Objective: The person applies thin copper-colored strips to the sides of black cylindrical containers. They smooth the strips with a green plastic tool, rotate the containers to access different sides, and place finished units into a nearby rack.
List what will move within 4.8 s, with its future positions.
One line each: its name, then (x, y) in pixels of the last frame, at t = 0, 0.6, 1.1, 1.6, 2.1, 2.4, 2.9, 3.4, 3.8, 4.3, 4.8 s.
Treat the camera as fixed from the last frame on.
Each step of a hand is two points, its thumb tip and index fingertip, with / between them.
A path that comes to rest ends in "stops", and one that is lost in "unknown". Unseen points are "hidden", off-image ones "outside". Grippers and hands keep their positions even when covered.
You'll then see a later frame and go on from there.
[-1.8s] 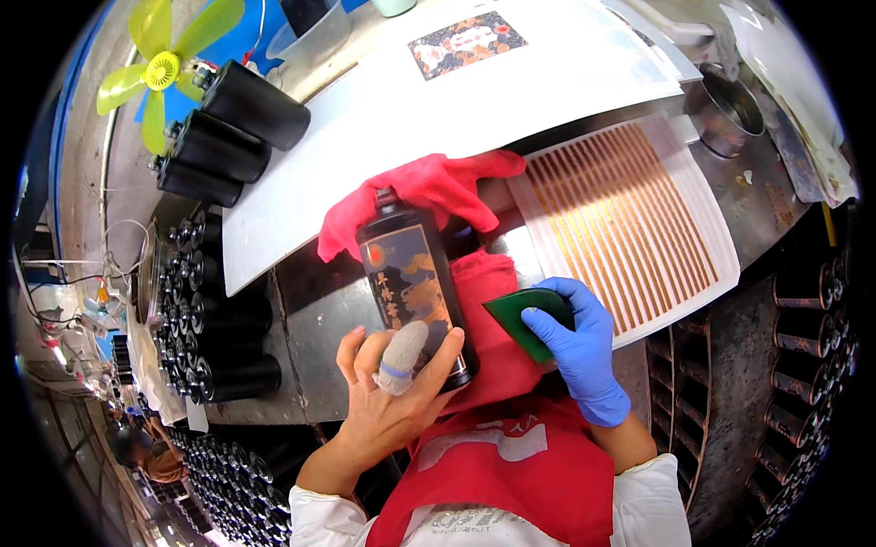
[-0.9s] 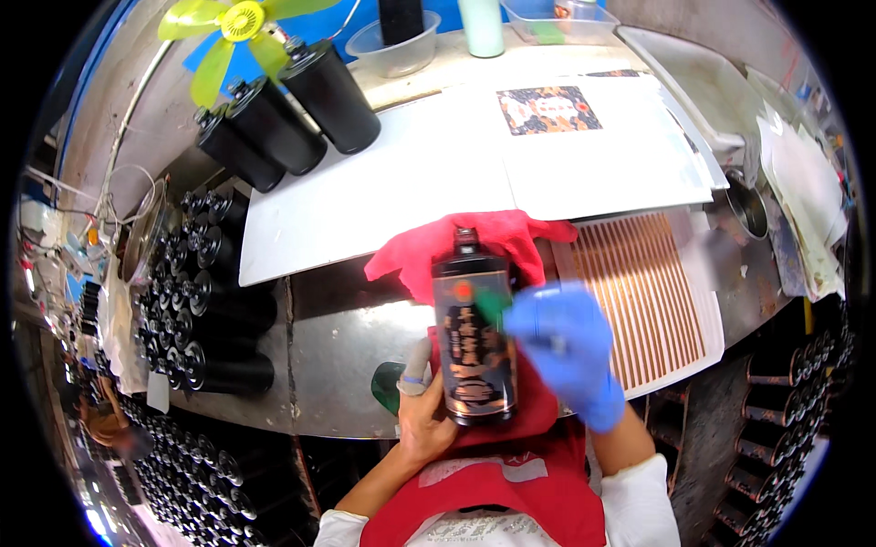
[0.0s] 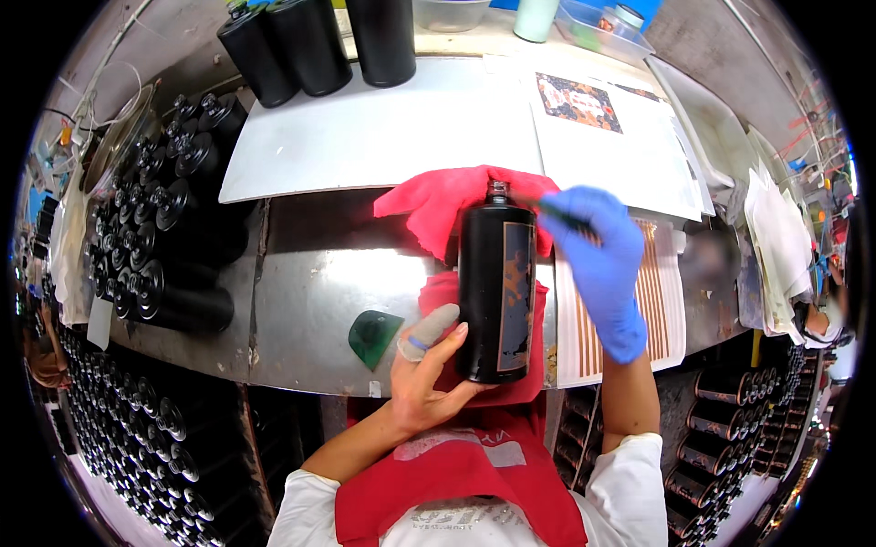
green plastic scraper: (558, 216) (594, 418) (561, 433) (618, 465) (670, 447) (672, 373) (659, 288) (657, 285) (654, 286) (647, 288) (637, 280)
thin copper strip: hidden hidden hidden (583, 366) (608, 416) (567, 325) (548, 231) (553, 232) (548, 233) (546, 239) (528, 237)
left hand: (483, 376)/(462, 328) (501, 385)/(456, 289) (491, 386)/(452, 293) (493, 403)/(475, 328) (581, 422)/(563, 431) (491, 340)/(489, 333) (459, 233)/(456, 228) (468, 230)/(460, 228) (465, 223)/(450, 217) (464, 225)/(442, 228) (530, 388)/(528, 318)
right hand: (543, 243)/(544, 220) (607, 379)/(599, 389) (571, 395)/(570, 388) (602, 415)/(589, 414) (626, 418)/(625, 413) (636, 325)/(640, 322) (641, 235)/(644, 241) (643, 232)/(645, 238) (640, 234)/(642, 241) (632, 239)/(633, 245) (614, 231)/(617, 240)

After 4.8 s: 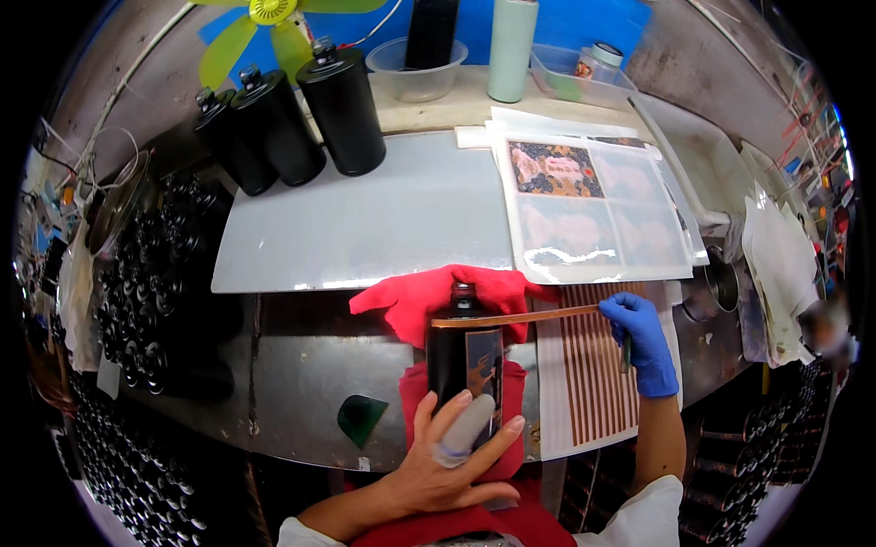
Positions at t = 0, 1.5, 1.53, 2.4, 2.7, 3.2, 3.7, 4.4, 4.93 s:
black bottle with decorated label: (464, 369) (456, 386) (457, 386) (462, 383) (462, 389) (450, 370) (456, 379) (444, 370) (447, 380)
green plastic scraper: (626, 353) (538, 386) (540, 385) (571, 374) (567, 368) (485, 322) (526, 333) (486, 320) (500, 332)
thin copper strip: (513, 317) (455, 330) (454, 330) (468, 330) (457, 327) (439, 320) (459, 318) (433, 316) (440, 317)
left hand: (504, 475)/(497, 417) (485, 485)/(471, 422) (487, 485)/(471, 421) (443, 327)/(403, 270) (470, 324)/(425, 260) (489, 460)/(467, 398) (482, 476)/(447, 407) (472, 461)/(485, 419) (472, 471)/(443, 402)
right hand: (602, 304)/(606, 313) (492, 327)/(496, 330) (491, 326)/(496, 330) (575, 331)/(551, 341) (571, 354)/(564, 322) (490, 329)/(506, 290) (522, 328)/(533, 298) (498, 323)/(511, 291) (503, 325)/(518, 297)

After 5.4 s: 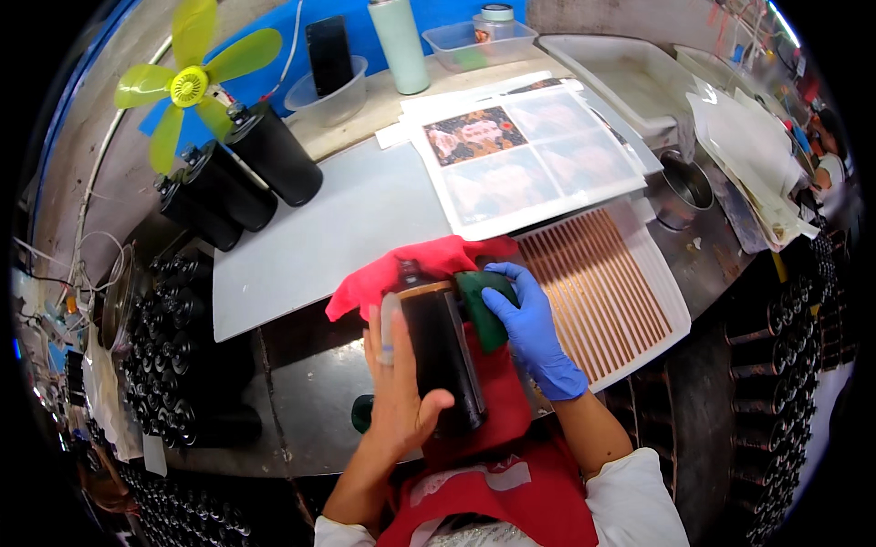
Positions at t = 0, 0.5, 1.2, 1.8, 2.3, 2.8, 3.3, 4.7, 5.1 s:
black bottle with decorated label: (439, 353) (453, 364) (434, 354) stops
green plastic scraper: (483, 304) (655, 384) (657, 442) (639, 403) (625, 390) (630, 412) (623, 397) (645, 391) (647, 387)
thin copper strip: hidden hidden (636, 344) (531, 415) (536, 393) (525, 390) (531, 401) (535, 400) (541, 396)
left hand: (462, 401)/(394, 312) (484, 367)/(462, 306) (568, 433)/(572, 396) (450, 458)/(438, 459) (461, 427)/(443, 403) (456, 460)/(425, 386) (457, 430)/(425, 390) (458, 425)/(416, 379) (457, 414)/(421, 377)
right hand: (484, 290)/(489, 266) (669, 340)/(662, 351) (647, 391)/(651, 390) (616, 363)/(620, 367) (609, 353)/(614, 357) (609, 373)/(612, 375) (609, 357)/(612, 362) (630, 349)/(632, 351) (632, 344)/(636, 348)

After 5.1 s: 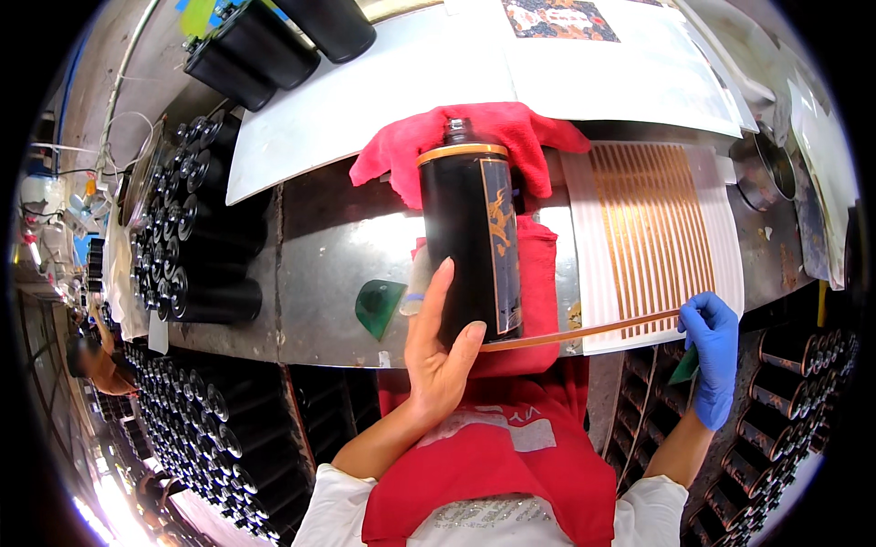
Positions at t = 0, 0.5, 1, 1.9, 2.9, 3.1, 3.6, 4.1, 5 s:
green plastic scraper: (686, 365) (709, 425) (679, 372) (677, 357) (672, 352) (668, 352) (622, 372) (593, 379) (532, 398)
thin copper strip: (578, 332) (611, 371) (566, 341) (572, 330) (566, 330) (562, 328) (525, 338) (504, 348) (466, 353)
left hand: (474, 325)/(443, 267) (495, 364)/(493, 352) (459, 354)/(447, 351) (469, 349)/(454, 354) (465, 340)/(434, 310) (469, 351)/(432, 306) (481, 358)/(414, 260) (490, 355)/(441, 257) (482, 349)/(421, 258)
right hand: (686, 309)/(688, 314) (728, 364)/(732, 371) (674, 319)/(676, 323) (675, 300)/(676, 306) (669, 298)/(670, 304) (663, 298)/(665, 302) (612, 317)/(616, 320) (570, 330)/(576, 330) (510, 348)/(516, 347)

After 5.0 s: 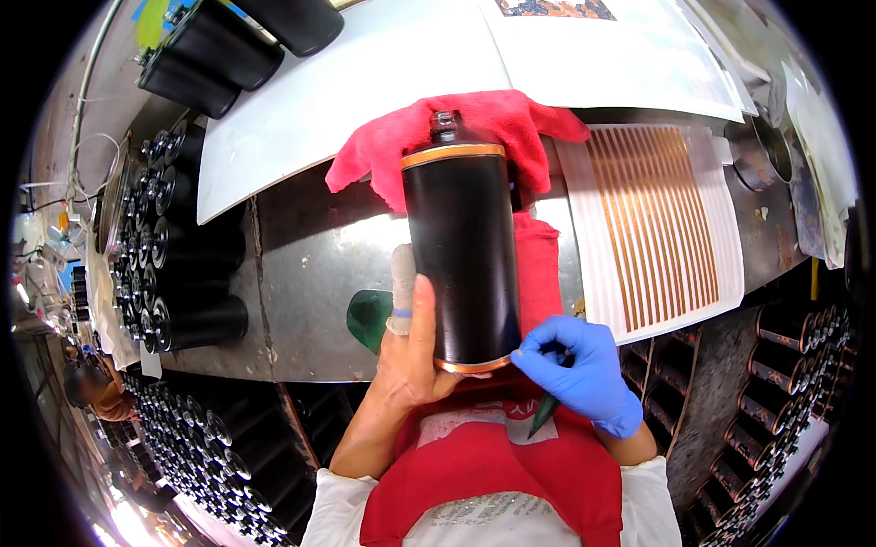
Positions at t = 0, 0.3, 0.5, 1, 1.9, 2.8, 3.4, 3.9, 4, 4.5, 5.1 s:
green plastic scraper: (545, 408) (539, 412) (541, 412) (573, 381) (554, 388) (557, 386) (611, 340) (547, 385) (526, 376) (569, 355) (538, 363)
thin copper strip: (474, 366) (473, 365) (489, 363) (479, 365) (470, 353) (499, 355) (493, 361) (482, 358) stops
left hand: (487, 358)/(418, 272) (492, 367)/(411, 268) (509, 365)/(474, 275) (480, 379)/(425, 270) (493, 349)/(443, 261) (483, 349)/(435, 251) (526, 361)/(449, 245) (505, 352)/(508, 273) (494, 344)/(519, 270) (477, 351)/(406, 260) (476, 354)/(433, 271)
right hand: (518, 358)/(525, 355) (513, 364)/(520, 359) (517, 361)/(523, 356) (545, 324)/(549, 321) (532, 323)/(533, 327) (534, 319)/(535, 329) (614, 327)/(609, 302) (546, 378)/(568, 344) (523, 373)/(541, 340) (559, 344)/(571, 319) (544, 353)/(554, 324)

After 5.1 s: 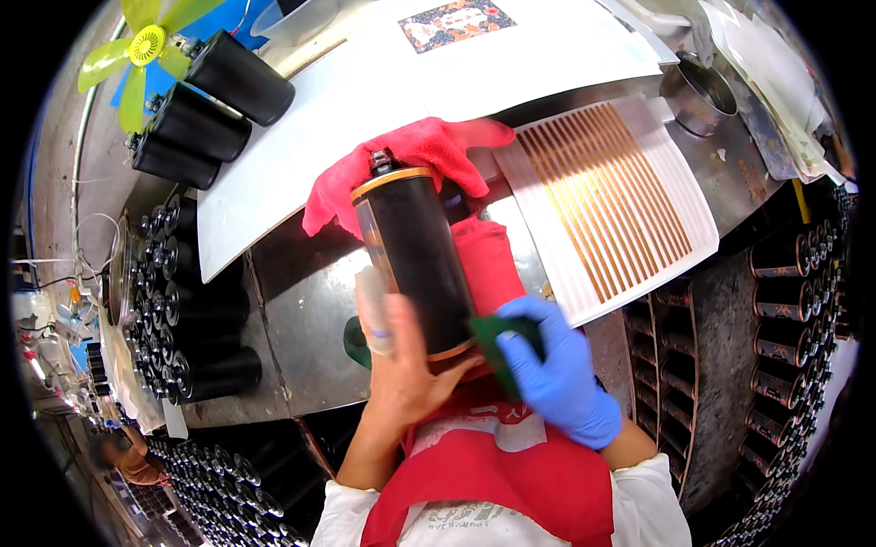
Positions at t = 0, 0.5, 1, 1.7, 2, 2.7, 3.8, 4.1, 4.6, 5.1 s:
black bottle with decorated label: (416, 260) (413, 260) (414, 259) (419, 255) (417, 254) (493, 352) (726, 497) hidden hidden hidden
green plastic scraper: (505, 346) (509, 340) (506, 340) (508, 330) (520, 227) (569, 339) (728, 505) (732, 486) (730, 362) (551, 54)
plain black bottle: (241, 78) (241, 78) (241, 78) (241, 78) (241, 78) (241, 78) (241, 78) (241, 78) (241, 78) (238, 131)
left hand: (455, 353)/(392, 282) (443, 349)/(386, 283) (455, 349)/(360, 289) (464, 367)/(475, 356) (485, 359)/(508, 341) (352, 391)/(351, 382) (636, 392)/(643, 378) (558, 316)/(574, 301) (211, 31)/(186, 29) (168, 93)/(157, 100)
right hand: (508, 335)/(511, 308) (503, 331)/(506, 302) (508, 327)/(510, 303) (509, 312)/(510, 288) (470, 171)/(467, 175) (518, 282)/(538, 259) (747, 500)/(740, 508) (752, 488)/(752, 494) (816, 333)/(810, 332) (509, 26)/(549, 9)

